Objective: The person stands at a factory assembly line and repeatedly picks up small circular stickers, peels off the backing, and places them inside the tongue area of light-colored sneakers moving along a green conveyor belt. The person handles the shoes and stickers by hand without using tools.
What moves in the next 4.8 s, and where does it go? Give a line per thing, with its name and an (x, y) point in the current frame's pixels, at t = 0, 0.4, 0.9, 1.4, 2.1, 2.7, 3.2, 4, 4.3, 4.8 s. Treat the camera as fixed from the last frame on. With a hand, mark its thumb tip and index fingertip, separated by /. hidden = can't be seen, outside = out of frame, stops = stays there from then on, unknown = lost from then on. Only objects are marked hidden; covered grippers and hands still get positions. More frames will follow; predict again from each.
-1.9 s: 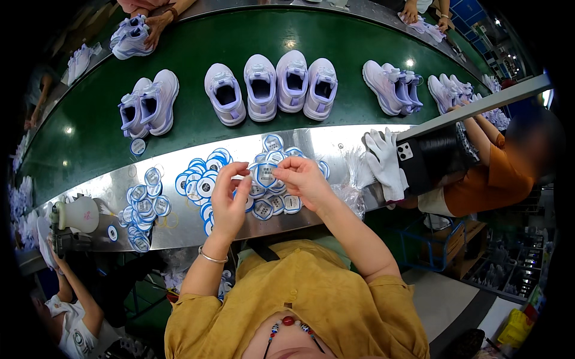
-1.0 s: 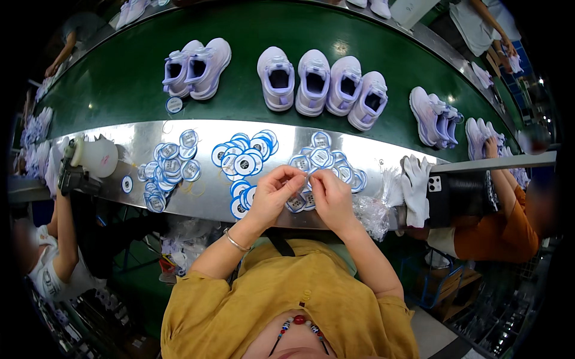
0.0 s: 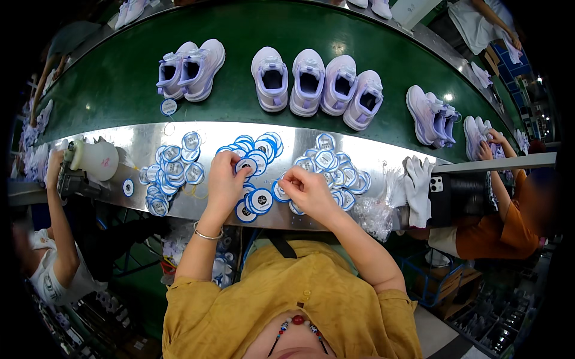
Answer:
round blue-rimmed tag with grey print: (277, 173) (268, 163) (257, 151) hidden hidden hidden hidden hidden (216, 109) (216, 109)
round blue and white tag: (245, 167) (244, 161) (253, 149) hidden hidden hidden hidden hidden hidden hidden
left hand: (246, 170)/(238, 160) (245, 157)/(245, 157) (248, 141)/(253, 138) (256, 108)/(255, 104) (240, 102)/(240, 103) (229, 90)/(231, 77) (222, 87)/(223, 80) (219, 89)/(219, 79) (208, 100)/(211, 98) (386, 200)/(393, 189)
right hand: (282, 184)/(288, 184) (266, 165)/(272, 167) (265, 145)/(267, 143) (277, 116)/(279, 119) (259, 111)/(261, 104) (246, 82)/(243, 77) (235, 84)/(235, 79) (230, 83)/(230, 78) (321, 127)/(324, 119) (393, 170)/(395, 164)

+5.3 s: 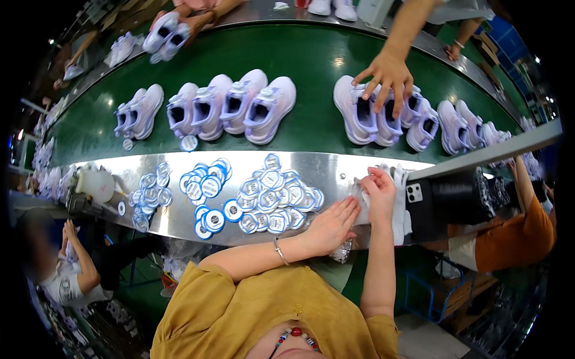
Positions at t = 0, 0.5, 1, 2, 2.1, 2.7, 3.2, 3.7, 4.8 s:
round blue-rimmed tag with grey print: hidden (271, 179) (274, 179) (251, 184) (250, 185) (238, 193) (239, 193) (240, 205) hidden
left hand: (352, 235)/(358, 206) (353, 236)/(364, 212) (274, 182)/(270, 166) (249, 185)/(252, 181) (249, 187)/(251, 182) (239, 193)/(240, 188) (238, 193)/(237, 192) (237, 206)/(242, 210) (221, 192)/(218, 188)
right hand: (367, 177)/(367, 174) (418, 168)/(422, 159) (294, 176)/(297, 174) (260, 186)/(259, 171) (256, 187)/(253, 175) (248, 189)/(250, 183) (245, 194)/(249, 193) (245, 214)/(245, 207) (226, 196)/(230, 197)

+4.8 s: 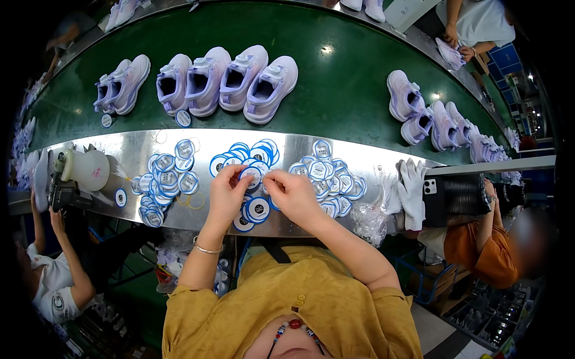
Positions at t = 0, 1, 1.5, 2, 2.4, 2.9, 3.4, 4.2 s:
round blue-rimmed tag with grey print: hidden (232, 151) (228, 126) (224, 104) (219, 105) (205, 100) hidden hidden
round blue and white tag: (250, 177) (236, 151) (232, 126) (229, 105) (227, 107) (212, 102) hidden hidden
left hand: (252, 177)/(248, 172) (221, 126)/(221, 128) (223, 103)/(221, 100) (212, 105)/(211, 104) (224, 95)/(223, 97) (202, 99)/(203, 86) (203, 105)/(200, 82) (192, 103)/(192, 85)
right hand: (267, 181)/(268, 182) (237, 140)/(238, 143) (245, 109)/(247, 109) (239, 104)/(236, 101) (230, 91)/(231, 90) (215, 95)/(213, 91) (203, 101)/(203, 92) (189, 105)/(192, 93)

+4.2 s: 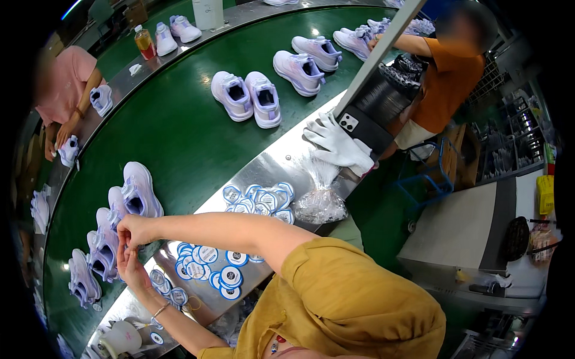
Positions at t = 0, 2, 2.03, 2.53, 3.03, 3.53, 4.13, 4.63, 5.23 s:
left hand: (132, 249)/(123, 237) (280, 176)/(285, 176) (279, 172)/(281, 172) (272, 150)/(258, 141) (253, 157)/(249, 160) (245, 146)/(242, 153) (267, 155)/(264, 170) (248, 218)/(251, 227) (258, 214)/(252, 204)
right hand: (132, 253)/(126, 244) (325, 167)/(324, 165) (321, 163)/(320, 160) (307, 154)/(306, 153) (304, 154)/(304, 152) (313, 150)/(307, 138) (288, 166)/(294, 164) (275, 218)/(275, 215) (286, 195)/(286, 197)

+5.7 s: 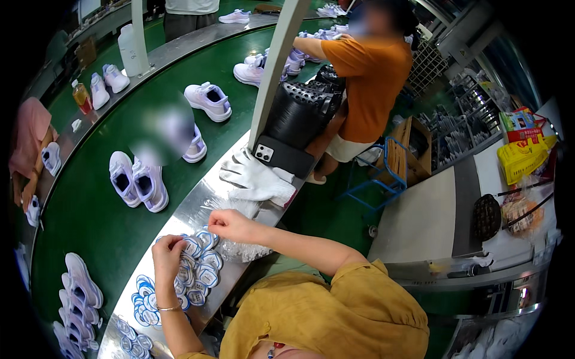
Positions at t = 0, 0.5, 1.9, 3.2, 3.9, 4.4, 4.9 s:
round blue-rimmed tag with grey print: (186, 244) (185, 246) (194, 247) (174, 269) (171, 282) (166, 301) hidden
left hand: (184, 243)/(181, 241) (183, 258)/(181, 251) (197, 245)/(194, 249) (172, 264)/(176, 263) (170, 283)/(172, 278) (160, 301)/(161, 298) (159, 308)/(151, 309)
right hand: (210, 229)/(213, 228) (197, 241)/(202, 243) (203, 238)/(203, 236) (182, 259)/(185, 256) (173, 278)/(173, 278) (165, 298)/(166, 296) (160, 298)/(162, 295)

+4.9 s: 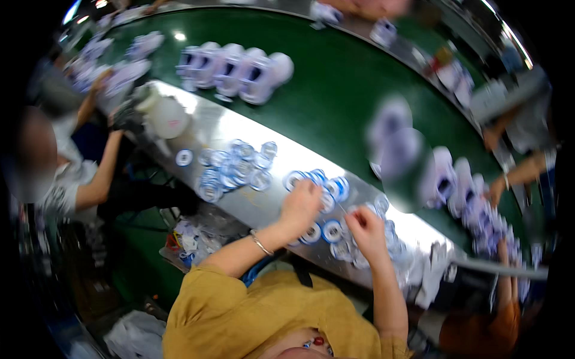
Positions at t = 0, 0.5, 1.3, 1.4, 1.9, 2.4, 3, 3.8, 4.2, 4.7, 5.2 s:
round blue-rimmed tag with grey print: hidden hidden (326, 177) (338, 169) (355, 157) (369, 148) (345, 147) (350, 132) (343, 143) (336, 140) hidden
round blue and white tag: (323, 201) (312, 194) (326, 177) (338, 169) (355, 157) (369, 148) (345, 147) (350, 132) (343, 143) (336, 140) hidden
white and lavender sneaker: (388, 126) (388, 126) (388, 126) (388, 126) (373, 115) (385, 111) stops
left hand: (318, 204)/(316, 195) (310, 198)/(311, 191) (327, 166)/(327, 167) (334, 159)/(333, 160) (358, 136)/(360, 127) (345, 142)/(344, 141) (340, 129)/(343, 129) (342, 131)/(345, 128) (340, 134)/(345, 116) (334, 132)/(339, 113) (322, 128)/(326, 114)
right hand: (348, 218)/(351, 219) (326, 198)/(327, 200) (334, 176)/(336, 175) (339, 171)/(341, 169) (365, 154)/(363, 155) (362, 158)/(363, 158) (364, 149)/(364, 146) (362, 135)/(362, 130) (348, 133)/(351, 123) (343, 133)/(345, 123) (328, 129)/(332, 122)

